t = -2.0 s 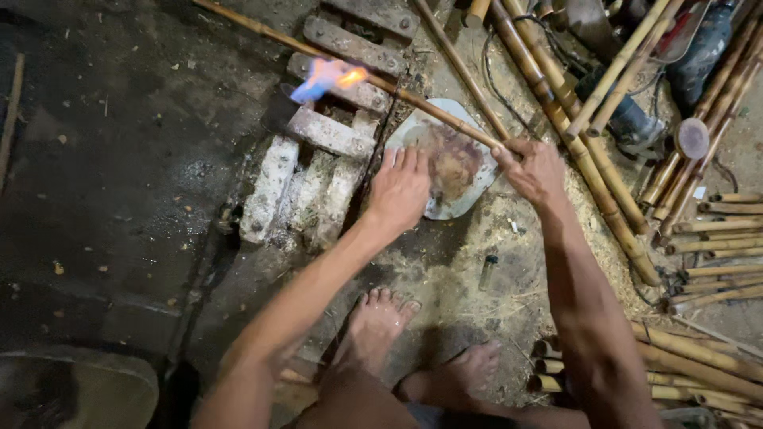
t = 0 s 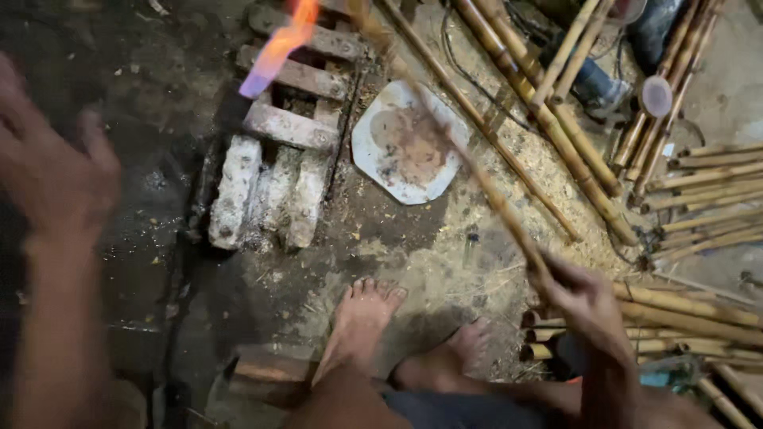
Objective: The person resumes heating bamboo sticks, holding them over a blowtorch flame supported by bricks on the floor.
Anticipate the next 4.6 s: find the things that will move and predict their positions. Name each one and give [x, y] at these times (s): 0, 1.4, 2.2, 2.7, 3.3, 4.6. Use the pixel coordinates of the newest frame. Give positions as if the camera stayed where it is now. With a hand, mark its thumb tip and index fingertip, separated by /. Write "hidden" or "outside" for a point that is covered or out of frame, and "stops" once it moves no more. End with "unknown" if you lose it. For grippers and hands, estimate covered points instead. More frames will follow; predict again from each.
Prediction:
long thin bamboo stick: [477, 176] [472, 136] [417, 188] [442, 179] [444, 172] [449, 169]
right hand: [536, 287]/[531, 255] [505, 194]/[502, 189] [541, 293]/[528, 278] [563, 256]/[569, 246] [567, 247]/[568, 239] [562, 240]/[573, 230]

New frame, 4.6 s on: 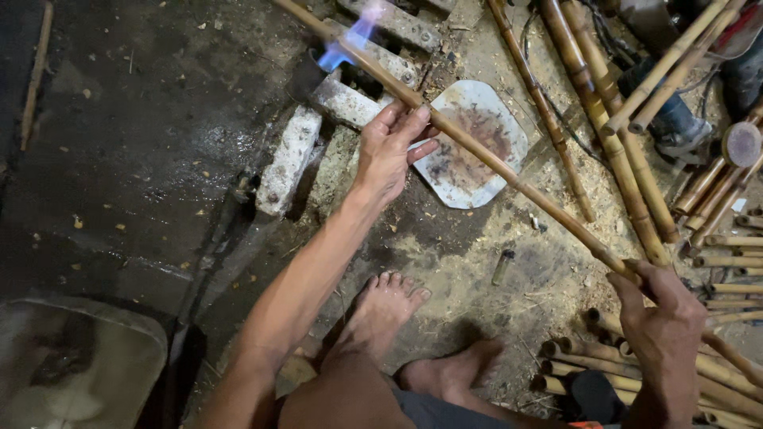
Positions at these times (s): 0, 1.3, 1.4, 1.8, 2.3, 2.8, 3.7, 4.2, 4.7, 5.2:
right hand: [615, 276]/[630, 267] [615, 275]/[624, 266] [611, 277]/[624, 269] [613, 277]/[626, 263] [612, 274]/[622, 259] [612, 275]/[624, 260] [614, 272]/[627, 261] [617, 273]/[626, 263] [619, 271]/[624, 261] [601, 273]/[606, 262]

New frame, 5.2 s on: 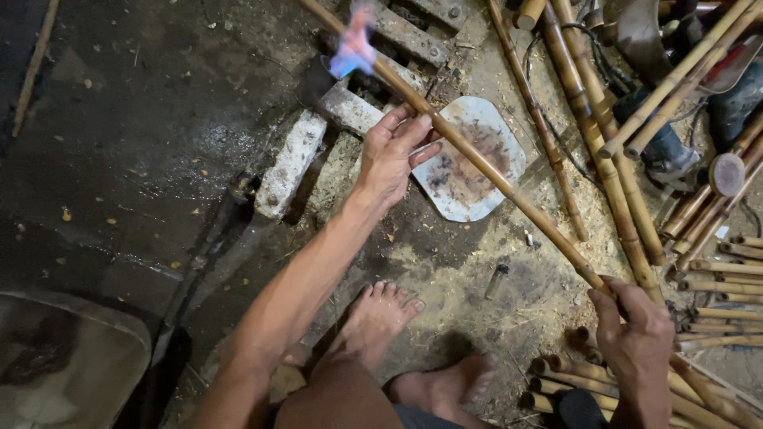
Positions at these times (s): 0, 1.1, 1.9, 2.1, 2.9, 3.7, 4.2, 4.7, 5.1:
long thin bamboo stick: [507, 189] [503, 199] [502, 195] [505, 192] [503, 193] [503, 196] [502, 195] [532, 186] [565, 152]
left hand: [427, 125]/[425, 110] [425, 127]/[422, 115] [424, 126]/[422, 117] [426, 124]/[422, 113] [429, 122]/[425, 111] [427, 124]/[424, 110] [429, 122]/[419, 116] [461, 121]/[456, 122] [516, 119]/[506, 124]
right hand: [597, 292]/[601, 281] [596, 293]/[597, 281] [595, 290]/[598, 279] [588, 292]/[603, 275] [591, 293]/[603, 282] [592, 289]/[601, 279] [598, 289]/[598, 276] [624, 261]/[623, 256] [666, 206]/[670, 204]

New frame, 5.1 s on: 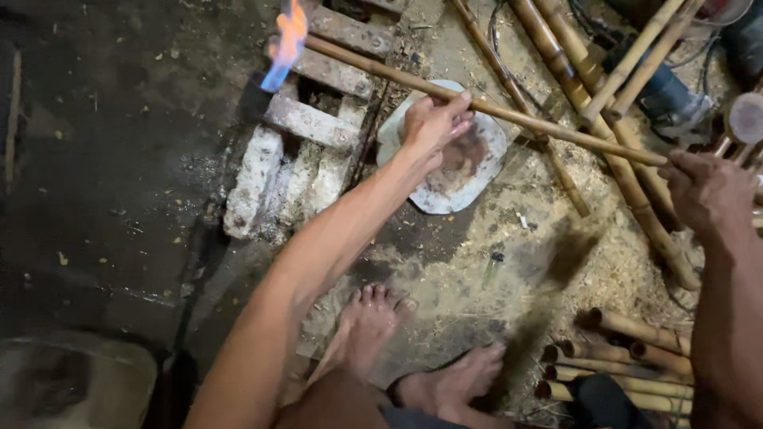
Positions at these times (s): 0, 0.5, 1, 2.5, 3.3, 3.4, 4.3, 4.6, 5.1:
long thin bamboo stick: [536, 124] [541, 140] [547, 155] [460, 169] [395, 176] [394, 176] [383, 173] stops
left hand: [468, 99]/[461, 105] [467, 105]/[455, 106] [447, 108]/[437, 110] [402, 131]/[405, 122] [334, 131]/[336, 118] [333, 129]/[336, 116] [343, 131]/[345, 116] [357, 95]/[370, 86] [350, 111]/[370, 98]
right hand: [665, 167]/[671, 163] [656, 190]/[656, 193] [645, 213]/[646, 206] [524, 222]/[528, 209] [459, 232]/[460, 235] [460, 236]/[464, 238] [460, 267]/[459, 255] [408, 294]/[411, 246] [404, 259]/[381, 213]

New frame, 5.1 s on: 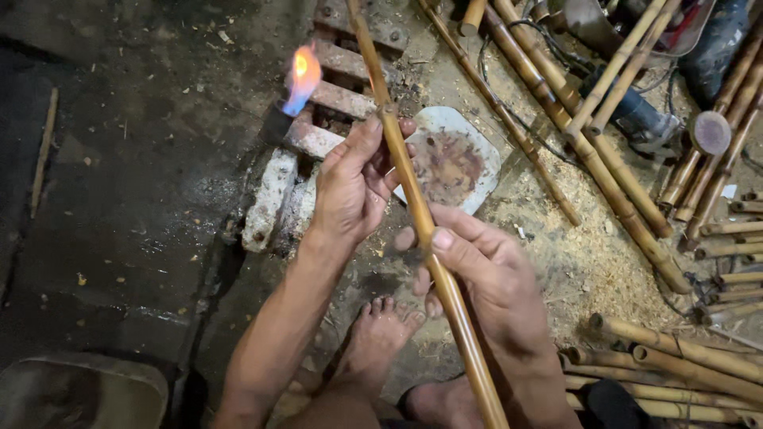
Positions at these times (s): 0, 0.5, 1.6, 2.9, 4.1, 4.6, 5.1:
long thin bamboo stick: [408, 179] [414, 178] [421, 186] [415, 186] [421, 177] [434, 182] [427, 178]
left hand: [376, 128]/[392, 117] [386, 123]/[400, 110] [393, 134]/[404, 116] [388, 135]/[398, 119] [367, 141]/[369, 126] [378, 153]/[380, 146] [368, 145]/[372, 137]
right hand: [433, 242]/[408, 209] [447, 239]/[405, 206] [453, 250]/[408, 214] [443, 253]/[399, 213] [494, 245]/[490, 227] [523, 243]/[521, 233] [525, 251]/[530, 241]

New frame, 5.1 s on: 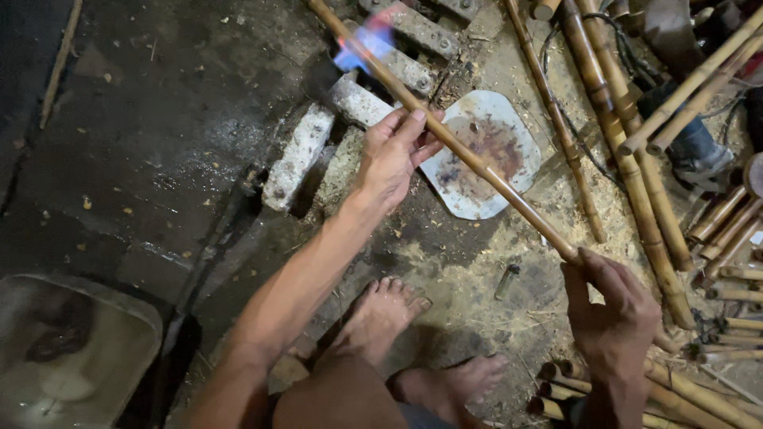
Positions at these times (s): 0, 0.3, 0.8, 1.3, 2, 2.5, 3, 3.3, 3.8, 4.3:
long thin bamboo stick: [479, 167] [476, 164] [465, 159] [487, 168] [499, 176] [488, 171] [466, 159] [467, 162] [495, 178] [495, 176]
left hand: [423, 119]/[429, 111] [425, 119]/[432, 113] [411, 106]/[419, 99] [431, 127]/[436, 120] [444, 136]/[449, 131] [434, 129]/[440, 122] [415, 111]/[422, 104] [417, 114]/[422, 105] [443, 135]/[446, 130] [443, 132]/[445, 126]
right hand: [566, 262]/[574, 253] [571, 264]/[580, 256] [557, 264]/[559, 256] [594, 266]/[601, 255] [605, 274]/[607, 269] [589, 276]/[594, 266] [560, 266]/[565, 257] [561, 266]/[568, 257] [601, 275]/[606, 270] [595, 276]/[603, 267]

